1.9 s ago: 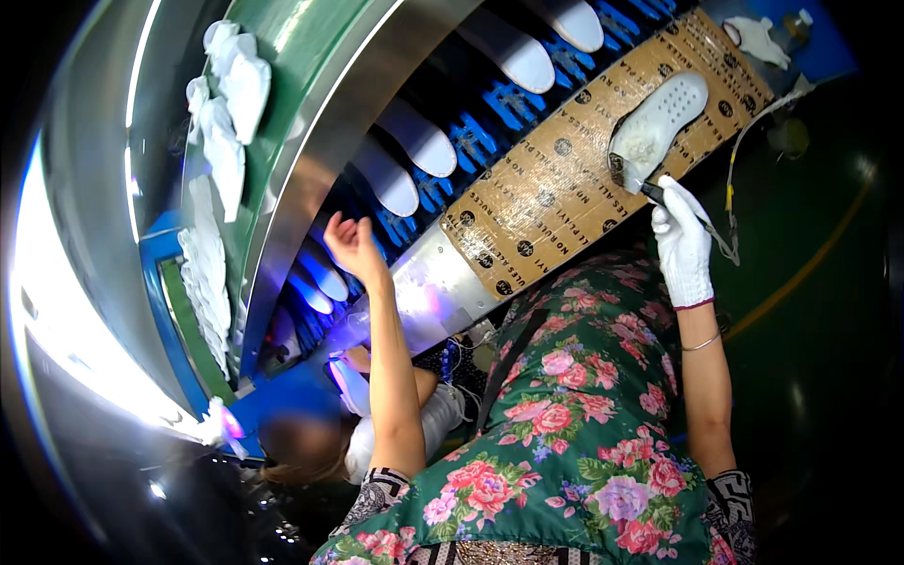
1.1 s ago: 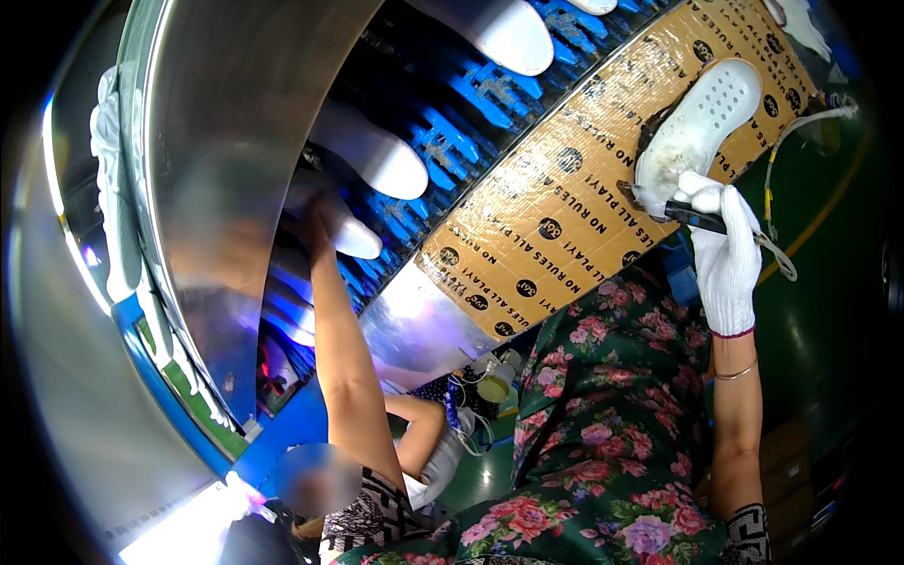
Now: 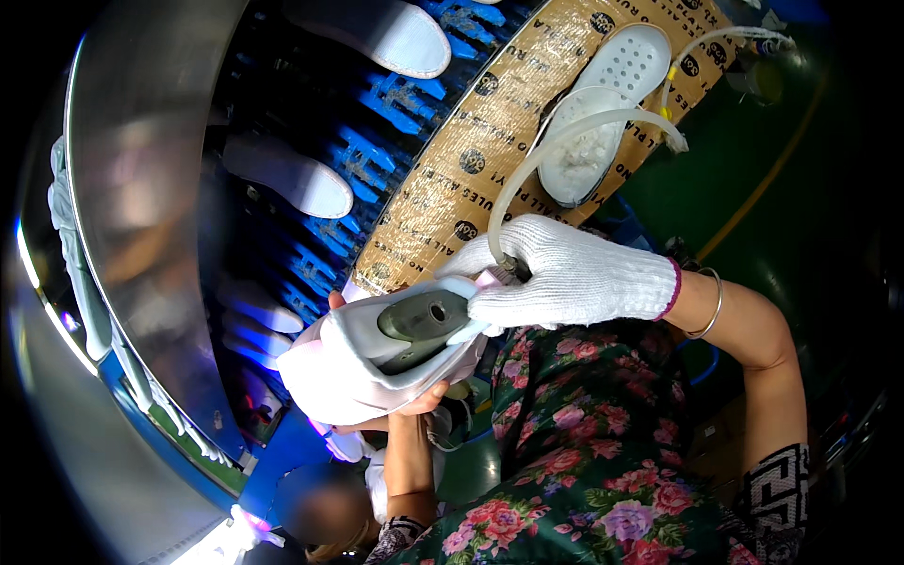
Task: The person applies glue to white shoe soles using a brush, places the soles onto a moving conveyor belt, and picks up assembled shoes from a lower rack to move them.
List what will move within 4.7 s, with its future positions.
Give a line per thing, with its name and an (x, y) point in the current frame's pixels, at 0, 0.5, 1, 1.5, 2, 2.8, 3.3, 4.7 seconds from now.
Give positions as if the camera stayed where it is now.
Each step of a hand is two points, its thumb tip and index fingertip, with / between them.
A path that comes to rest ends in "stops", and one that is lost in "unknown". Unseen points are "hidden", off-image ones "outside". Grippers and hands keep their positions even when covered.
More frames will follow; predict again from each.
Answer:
glue brush with hose: (506, 268) (477, 298) (563, 230) (641, 163) (632, 167) (656, 165) (655, 154) (613, 134)
white sneaker upper on green last: (384, 353) (382, 342) (339, 322) (280, 240) (287, 233) (294, 212) stops
white perforated shoe sole: (83, 299) (83, 299) (83, 299) (83, 299) (83, 299) (83, 299) (83, 299) (179, 352)
left hand: (436, 365)/(361, 296) (343, 361)/(326, 291) (357, 341)/(325, 306) (260, 214)/(227, 227) (263, 200)/(229, 224) (336, 325)/(305, 294) (137, 262)/(93, 300) (192, 337)/(169, 329)
right hand: (475, 304)/(491, 306) (470, 327)/(453, 311) (503, 218)/(478, 204) (728, 138)/(652, 124) (711, 158)/(640, 140) (690, 179)/(682, 151) (690, 166)/(680, 134) (646, 137)/(627, 105)

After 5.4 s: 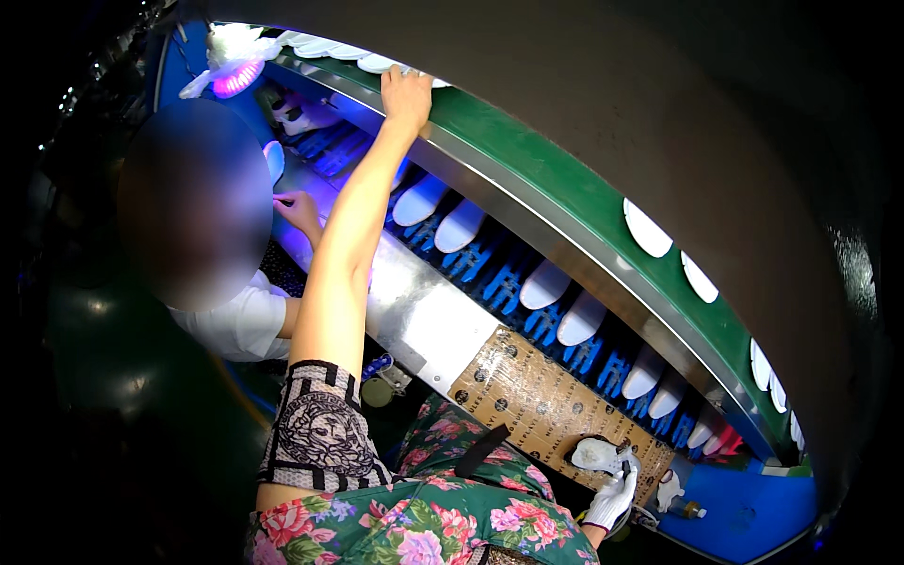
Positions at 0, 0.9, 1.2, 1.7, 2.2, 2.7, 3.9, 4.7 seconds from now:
glue brush with hose: (626, 465) (645, 451) (643, 456) (638, 448) (649, 440) (608, 453) (583, 465) (588, 457)
white perforated shoe sole: (424, 79) (526, 438) (570, 458) (616, 459) (609, 459) (592, 466) (603, 433) (602, 410)
left hand: (422, 86)/(422, 80) (518, 336)/(526, 326) (552, 403)/(571, 416) (563, 407)/(619, 444) (578, 434)/(601, 434) (567, 430)/(597, 435) (537, 389)/(591, 404) (520, 352)/(590, 397)
right hand: (635, 470)/(636, 462) (654, 465)/(656, 451) (656, 469)/(658, 451) (641, 462)/(650, 447) (631, 456)/(650, 443) (596, 472)/(609, 461) (576, 481)/(589, 471) (577, 476)/(590, 466)

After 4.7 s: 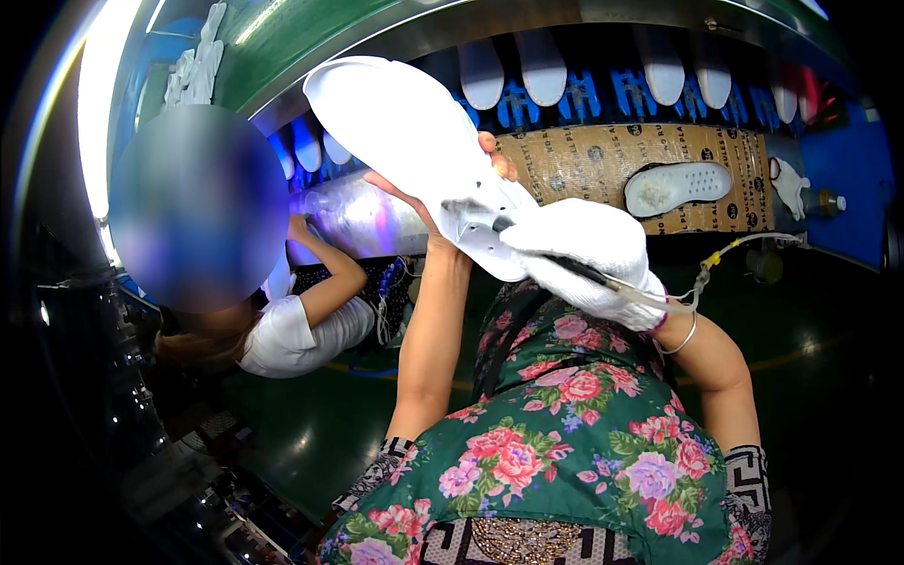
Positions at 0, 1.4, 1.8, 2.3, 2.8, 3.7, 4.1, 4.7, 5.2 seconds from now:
glue brush with hose: (508, 226) (490, 270) (547, 175) (541, 222) (532, 227) (505, 169) (477, 197) (491, 205) (486, 257)
white perforated shoe sole: (427, 162) (518, 152) (496, 148) (496, 212) (507, 216) (510, 189) (477, 157) (445, 153) (437, 154)
left hand: (363, 182)/(486, 146) (493, 102)/(535, 107) (435, 124)/(501, 105) (475, 201)/(522, 183) (441, 238)/(521, 175) (473, 229)/(527, 175) (426, 209)/(510, 139) (394, 202)/(490, 122) (374, 186)/(476, 122)
right hand: (527, 262)/(515, 239) (518, 293)/(501, 278) (568, 184)/(558, 165) (560, 238)/(549, 221) (554, 249)/(545, 226) (526, 211)/(519, 183) (507, 230)/(492, 205) (514, 240)/(501, 223) (511, 274)/(497, 252)

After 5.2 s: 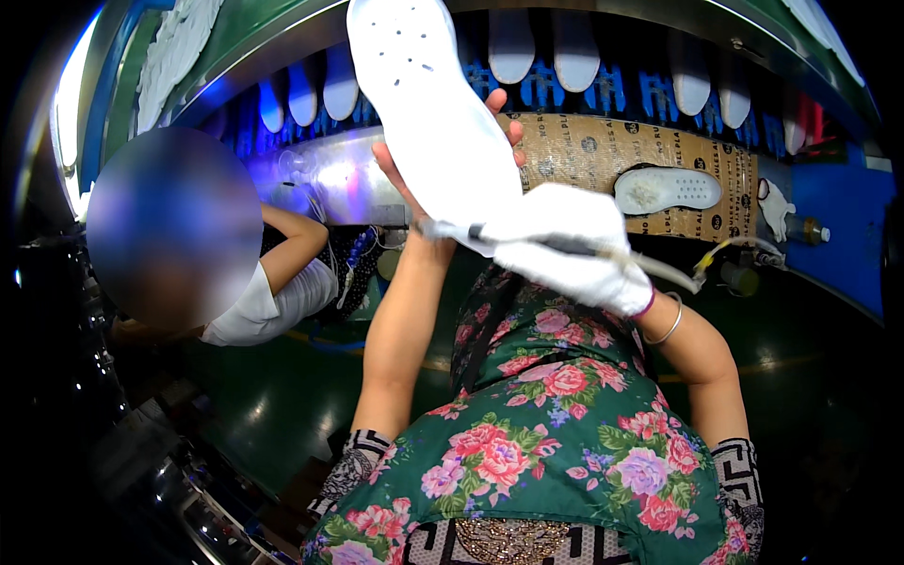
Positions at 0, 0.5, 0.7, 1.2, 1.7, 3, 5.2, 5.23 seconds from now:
glue brush with hose: (483, 234) (484, 211) (477, 249) (471, 256) (467, 218) (615, 150) (565, 188) (562, 185)
white perforated shoe sole: (438, 120) (443, 100) (450, 93) (506, 97) (474, 72) outside hidden hidden
white perforated shoe sole: hidden hidden hidden hidden hidden (177, 52) (528, 249) (528, 244)
left hand: (365, 146)/(483, 93) (354, 104)/(499, 82) (347, 84)/(507, 59) (392, 70)/(528, 70) (365, 74)/(491, 35) (256, 17)/outside (449, 202)/(572, 201) (448, 202)/(569, 197)
right hand: (507, 256)/(496, 231) (507, 239)/(492, 216) (505, 274)/(491, 252) (501, 286)/(480, 270) (496, 241)/(480, 222) (642, 153)/(632, 137) (589, 207)/(585, 176) (586, 206)/(584, 173)

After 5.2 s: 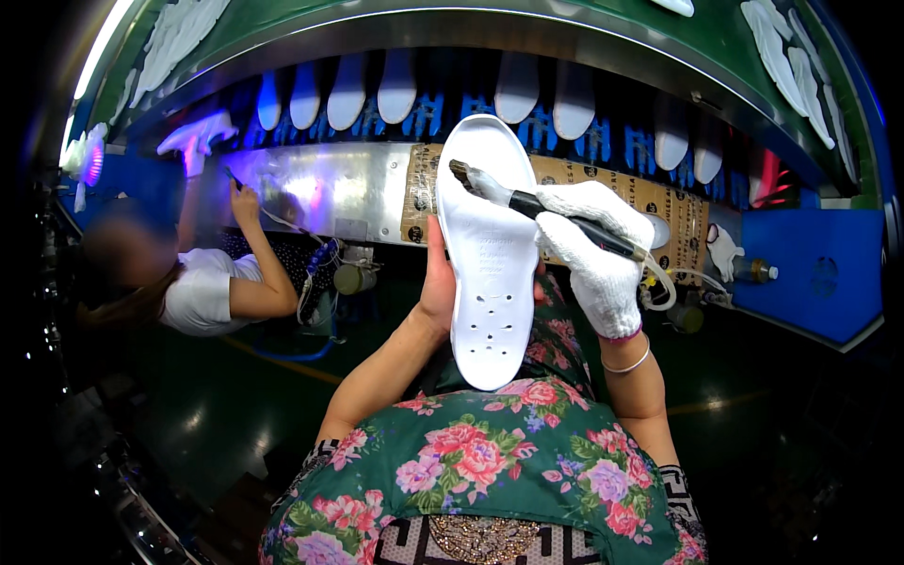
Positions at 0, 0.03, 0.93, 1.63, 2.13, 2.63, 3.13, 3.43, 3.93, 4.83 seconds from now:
glue brush with hose: (525, 203) (524, 200) (454, 206) (443, 229) (455, 229) (437, 248) (428, 271) (426, 269) (437, 239) (477, 227)
white perforated shoe sole: (489, 254) (488, 250) (464, 216) (431, 191) (401, 168) (390, 147) (396, 134) (428, 132) (458, 150) (441, 188)
left hand: (417, 214)/(529, 223) (416, 213)/(527, 219) (405, 197)/(483, 183) (356, 195)/(458, 164) (330, 195)/(450, 164) (311, 177)/(422, 137) (307, 136)/(418, 93) (343, 106)/(459, 106) (444, 101)/(480, 119) (377, 192)/(449, 168)
right hand: (546, 221)/(544, 194) (543, 219)/(543, 192) (477, 237)/(466, 215) (459, 258)/(448, 238) (466, 262)/(459, 239) (452, 280)/(438, 262) (450, 288)/(440, 267) (443, 294)/(430, 280) (455, 272)/(440, 257) (491, 244)/(486, 224)

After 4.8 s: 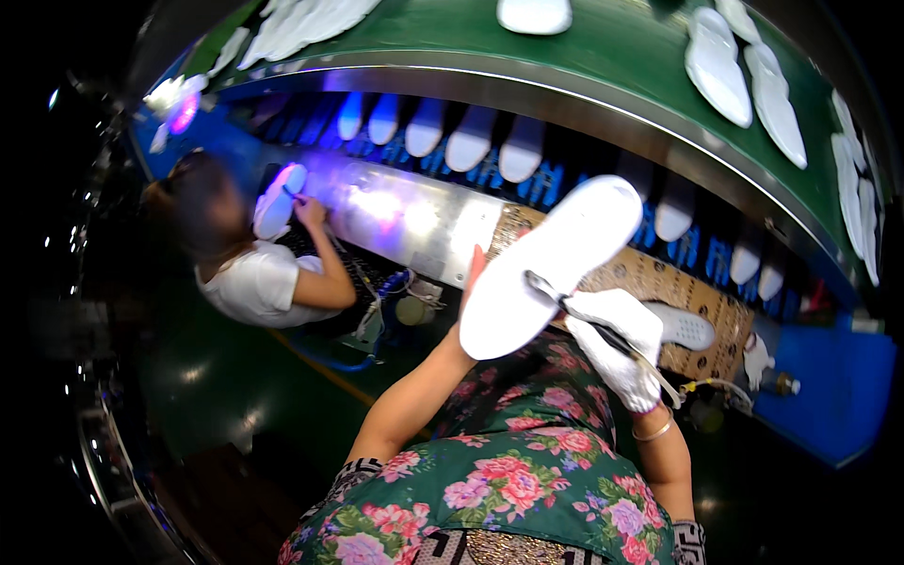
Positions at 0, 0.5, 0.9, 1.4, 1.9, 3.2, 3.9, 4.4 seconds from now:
glue brush with hose: (569, 305) (597, 257) (591, 258) (592, 259) (578, 261) (560, 295) (528, 327) (530, 306)
white perforated shoe sole: (551, 266) (558, 268) (575, 272) (564, 236) (550, 205) (577, 205) (609, 223) (583, 186)
left hand: (482, 246)/(548, 241) (500, 271)/(565, 253) (531, 285)/(586, 272) (516, 251)/(584, 229) (487, 222)/(580, 195) (504, 167)/(607, 201) (519, 166)/(616, 207) (516, 164)/(595, 177)
right hand: (576, 323)/(578, 306) (604, 294)/(612, 269) (592, 302)/(597, 270) (599, 288)/(603, 268) (581, 292)/(586, 273) (564, 327)/(564, 308) (541, 359)/(531, 339) (553, 322)/(552, 302)

